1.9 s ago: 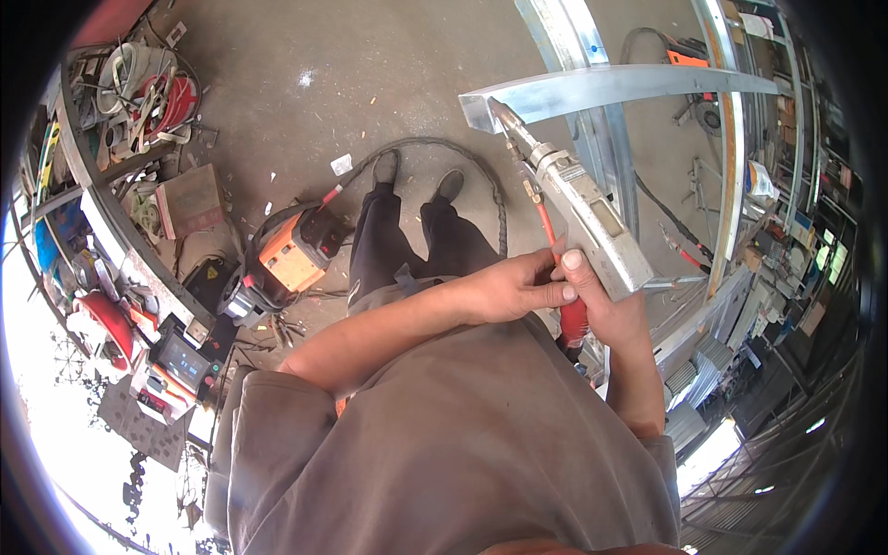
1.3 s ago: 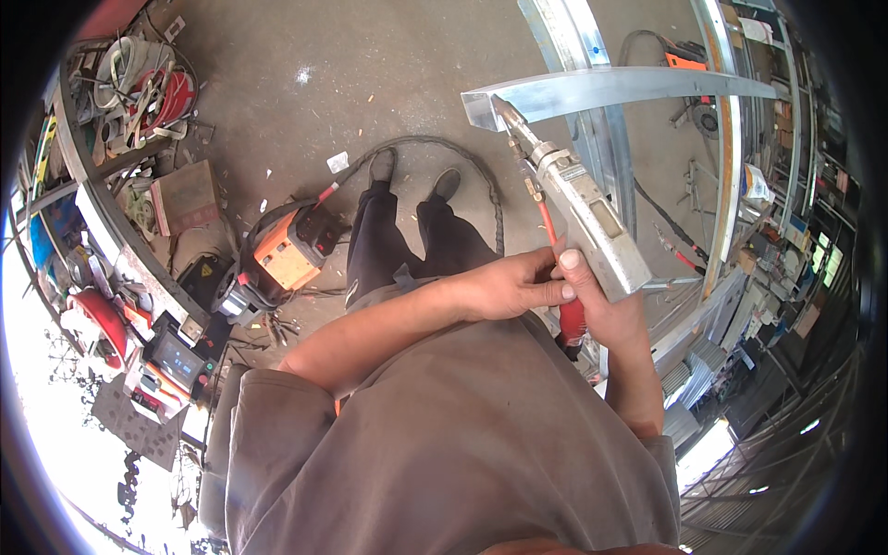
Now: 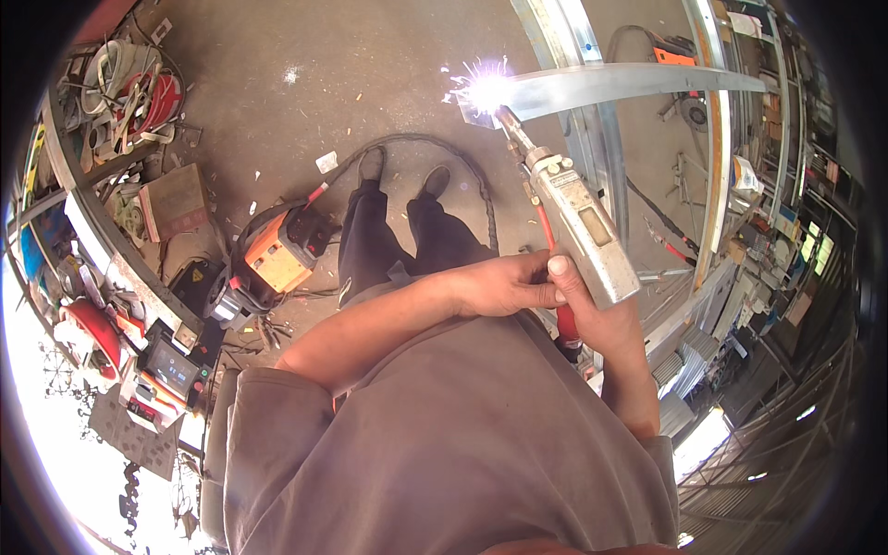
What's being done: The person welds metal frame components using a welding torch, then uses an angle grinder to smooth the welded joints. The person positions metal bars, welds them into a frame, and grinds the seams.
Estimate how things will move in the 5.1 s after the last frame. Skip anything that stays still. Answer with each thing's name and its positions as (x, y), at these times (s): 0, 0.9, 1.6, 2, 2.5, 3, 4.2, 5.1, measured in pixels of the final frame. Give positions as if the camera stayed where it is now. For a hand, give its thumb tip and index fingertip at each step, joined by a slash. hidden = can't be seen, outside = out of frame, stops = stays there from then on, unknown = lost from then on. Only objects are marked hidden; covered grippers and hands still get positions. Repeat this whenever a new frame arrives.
silver handheld welding torch: (574, 219) (577, 228) (578, 239) (575, 245) (581, 250) (579, 215) (574, 216) (580, 228)
left hand: (569, 294)/(580, 271) (569, 303)/(577, 279) (568, 314)/(575, 285) (567, 317)/(575, 290) (568, 329)/(575, 292) (567, 298)/(572, 264) (564, 296)/(576, 271) (568, 305)/(573, 272)
right hand: (553, 261)/(573, 212) (556, 272)/(573, 225) (556, 281)/(573, 231) (554, 287)/(569, 241) (557, 299)/(572, 257) (553, 263)/(561, 237) (548, 259)/(559, 237) (559, 270)/(566, 250)

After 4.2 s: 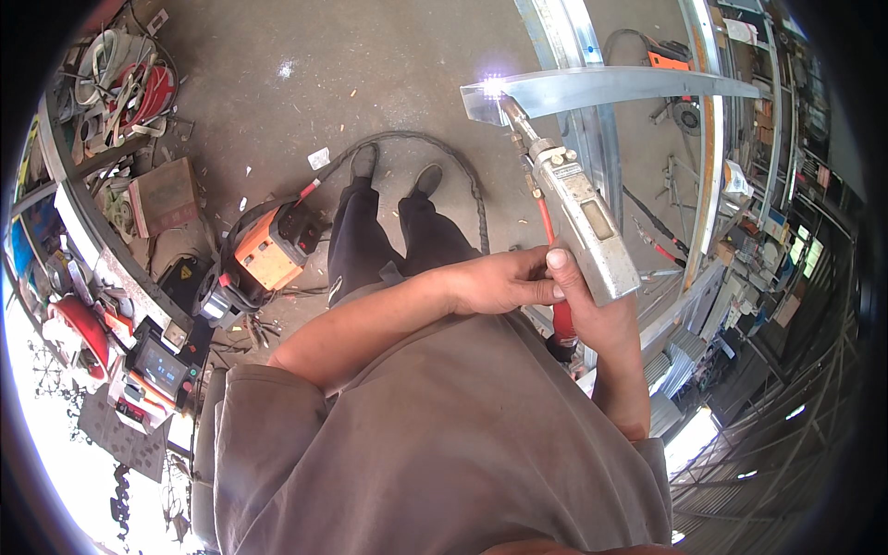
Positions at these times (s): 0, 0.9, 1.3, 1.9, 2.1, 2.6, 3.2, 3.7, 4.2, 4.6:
silver handheld welding torch: (576, 212) (581, 224) (598, 244) (611, 251) (614, 264) (611, 282) (615, 265) (570, 208) (554, 189) (553, 187)
galvanized rectangular metal tube: (609, 85) (609, 85) (609, 85) (609, 85) (600, 69) (594, 72) (601, 86) (602, 98) stops
left hand: (565, 292)/(574, 268) (570, 301)/(571, 269) (575, 311)/(568, 272) (555, 120)/(528, 96) (556, 80)/(521, 42) (520, 116)/(520, 42) (509, 129)/(525, 59) (549, 243)/(526, 221) (540, 225)/(535, 218) (541, 225)/(535, 215)
right hand: (553, 253)/(562, 232) (561, 266)/(567, 246) (578, 287)/(586, 248) (595, 283)/(594, 261) (599, 292)/(599, 270) (597, 301)/(594, 283) (602, 287)/(599, 267) (568, 241)/(565, 214) (542, 220)/(541, 201) (540, 219)/(541, 201)

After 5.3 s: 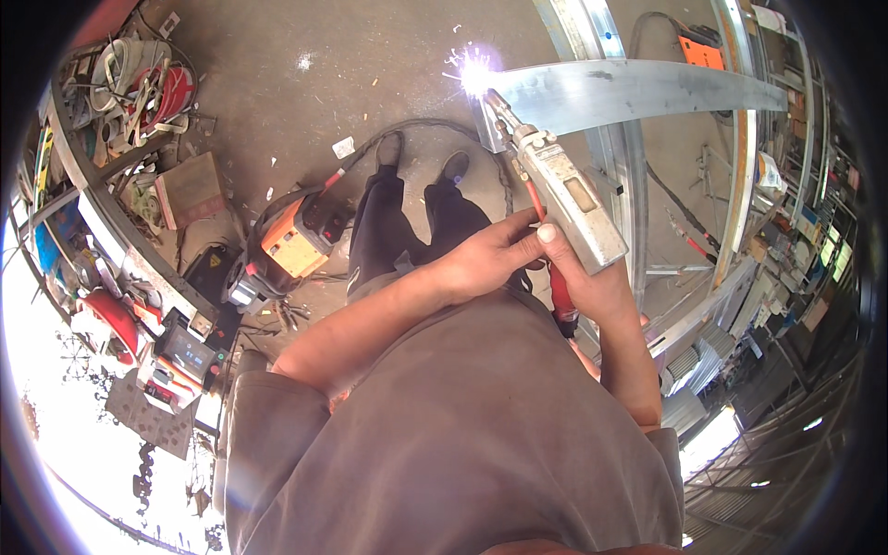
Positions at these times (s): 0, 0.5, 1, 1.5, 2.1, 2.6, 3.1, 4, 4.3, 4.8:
silver handheld welding torch: (563, 193) (563, 196) (564, 201) (565, 208) (568, 210) (566, 202) (566, 204) (565, 215) (565, 218) (565, 223)
left hand: (550, 231)/(551, 215) (550, 234)/(551, 222) (551, 239)/(554, 226) (549, 245)/(548, 229) (552, 251)/(552, 233) (549, 244)/(551, 227) (547, 246)/(552, 227) (550, 255)/(550, 238) (549, 257)/(550, 241) (550, 260)/(552, 247)
right hand: (542, 230)/(562, 178) (545, 231)/(552, 204) (545, 235)/(551, 209) (544, 244)/(551, 216) (545, 248)/(561, 205) (540, 240)/(560, 191) (539, 242)/(555, 198) (542, 252)/(555, 216) (542, 255)/(560, 207) (541, 260)/(560, 213)

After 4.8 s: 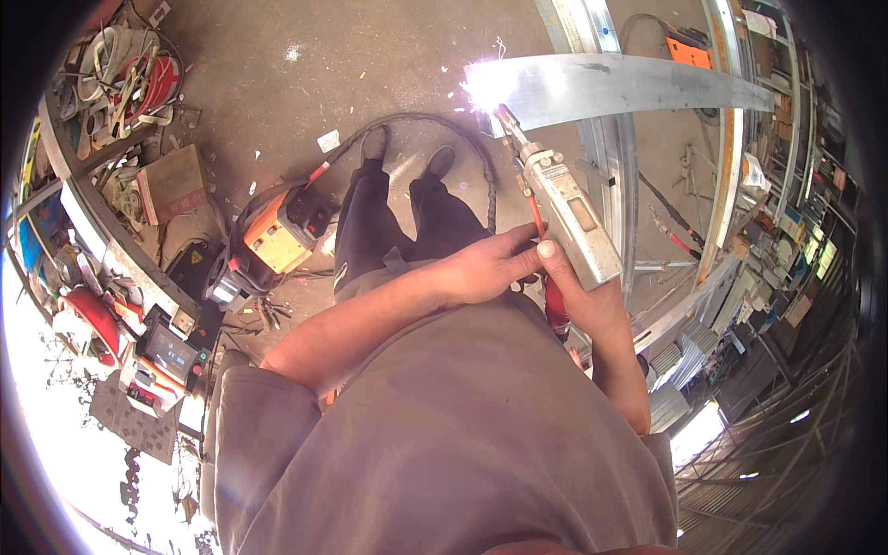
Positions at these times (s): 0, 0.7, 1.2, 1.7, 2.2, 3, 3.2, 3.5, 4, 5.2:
silver handheld welding torch: (565, 210) (563, 218) (563, 223) (564, 231) (564, 225) (564, 226) (564, 228) (564, 231) (562, 237) (561, 251)
left hand: (551, 246)/(548, 235) (549, 256)/(549, 243) (552, 260)/(551, 245) (551, 269)/(547, 248) (549, 262)/(549, 248) (549, 264)/(553, 248) (548, 267)/(549, 251) (548, 272)/(546, 254) (548, 277)/(546, 256) (550, 288)/(546, 267)
right hand: (543, 245)/(560, 199) (544, 252)/(558, 209) (543, 259)/(561, 211) (544, 267)/(560, 228) (543, 261)/(565, 213) (543, 261)/(561, 215) (543, 263)/(561, 217) (543, 266)/(561, 219) (542, 271)/(561, 224) (543, 284)/(562, 242)

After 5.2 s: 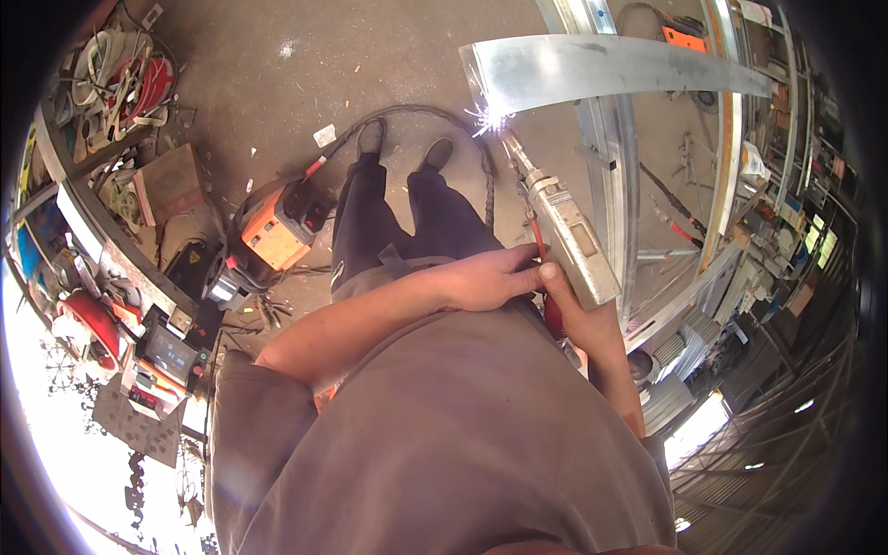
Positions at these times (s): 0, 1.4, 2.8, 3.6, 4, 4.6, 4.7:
silver handheld welding torch: (563, 233) (613, 260) (583, 234) (583, 231) (583, 230) (582, 238) (582, 238)
galvanized rectangular metal tube: (617, 65) (630, 78) (633, 92) stops
left hand: (554, 271)/(548, 252) (530, 88)/(502, 42) (573, 250)/(560, 230) (572, 247)/(556, 227) (572, 245)/(560, 228) (573, 253)/(558, 234) (571, 253)/(558, 235)
right hand: (546, 268)/(564, 224) (600, 289)/(608, 256) (573, 270)/(588, 207) (572, 265)/(588, 204) (568, 264)/(585, 201) (567, 272)/(585, 208) (567, 274)/(585, 209)

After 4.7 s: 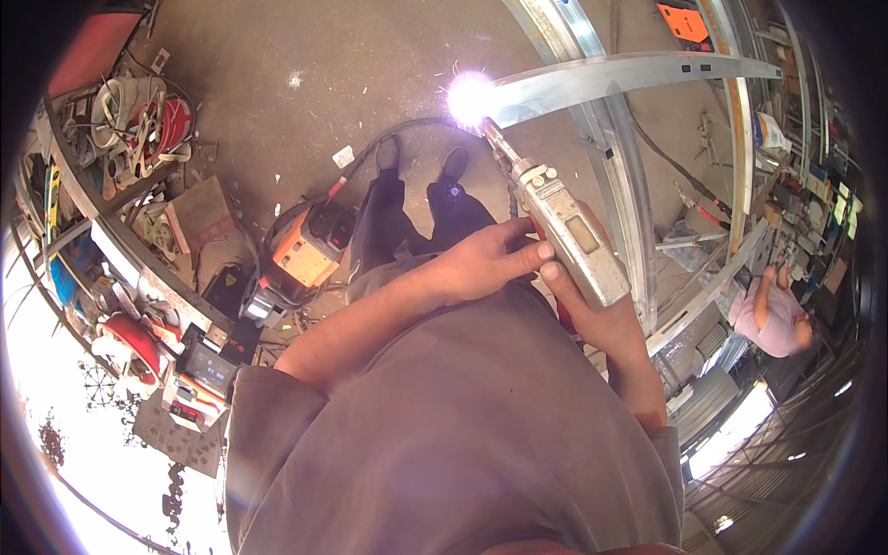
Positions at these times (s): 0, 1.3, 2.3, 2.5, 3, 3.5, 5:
silver handheld welding torch: (563, 230) (569, 244) (570, 256) (574, 265) (569, 227) stops
left hand: (551, 245)/(550, 230) (557, 260)/(554, 240) (558, 277)/(553, 256) (562, 286)/(562, 260) (553, 250)/(557, 233) (550, 246)/(553, 232) (548, 244)/(554, 230)
right hand: (544, 266)/(561, 201) (548, 280)/(563, 218) (551, 295)/(567, 232) (552, 304)/(570, 240) (545, 268)/(566, 205) (540, 265)/(560, 201) (539, 264)/(559, 200)

